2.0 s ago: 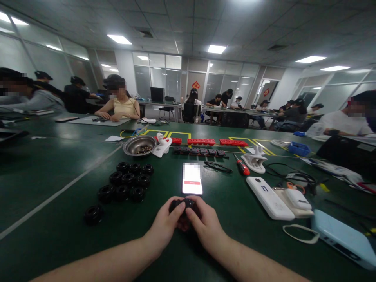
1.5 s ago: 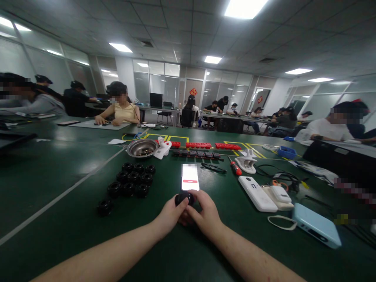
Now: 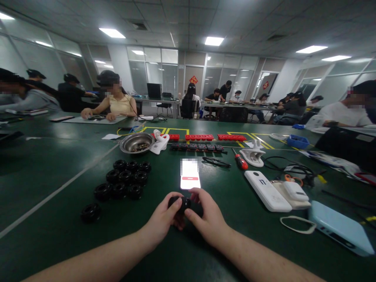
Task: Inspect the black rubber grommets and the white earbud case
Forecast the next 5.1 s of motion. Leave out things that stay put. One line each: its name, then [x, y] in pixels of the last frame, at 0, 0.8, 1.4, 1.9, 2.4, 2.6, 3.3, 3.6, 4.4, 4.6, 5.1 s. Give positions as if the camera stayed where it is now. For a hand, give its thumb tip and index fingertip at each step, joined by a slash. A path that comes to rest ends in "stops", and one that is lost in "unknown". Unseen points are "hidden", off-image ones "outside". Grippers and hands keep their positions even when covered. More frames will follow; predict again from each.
right hand: [187, 211]/[188, 194] [187, 212]/[183, 195] [185, 213]/[183, 194] [186, 214]/[184, 195] [187, 213]/[183, 196] [186, 211]/[184, 197] [185, 214]/[182, 200] [186, 214]/[184, 195] [186, 211]/[182, 198] stops

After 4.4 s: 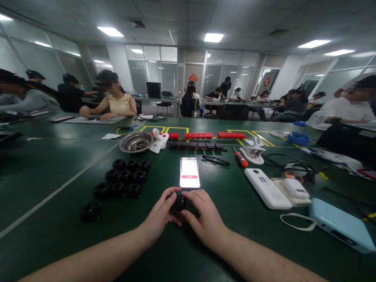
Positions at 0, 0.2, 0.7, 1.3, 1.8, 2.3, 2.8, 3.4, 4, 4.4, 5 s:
right hand: [185, 210]/[181, 196] [183, 214]/[180, 194] [184, 216]/[178, 195] [182, 218]/[180, 195] [184, 216]/[179, 195] [184, 213]/[178, 194] [183, 215]/[179, 196] [183, 218]/[178, 199] [181, 221]/[179, 200] [182, 219]/[177, 197] [185, 213]/[179, 193]

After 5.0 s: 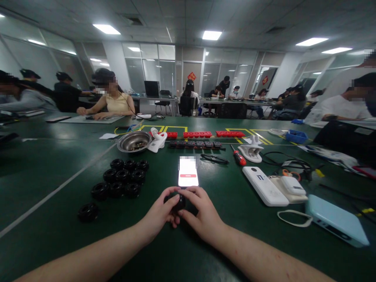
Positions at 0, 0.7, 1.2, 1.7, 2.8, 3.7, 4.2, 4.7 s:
left hand: [180, 194]/[180, 190] [181, 202]/[178, 189] [180, 199]/[178, 188] [180, 198]/[179, 189] [180, 203]/[179, 188] [182, 198]/[182, 192] [184, 202]/[182, 192] [179, 195]/[181, 189]
right hand: [183, 211]/[177, 192] [179, 216]/[178, 197] [178, 216]/[177, 196] [179, 217]/[177, 196] [178, 219]/[179, 198] [181, 219]/[177, 198] [185, 214]/[176, 199] [182, 214]/[177, 198]

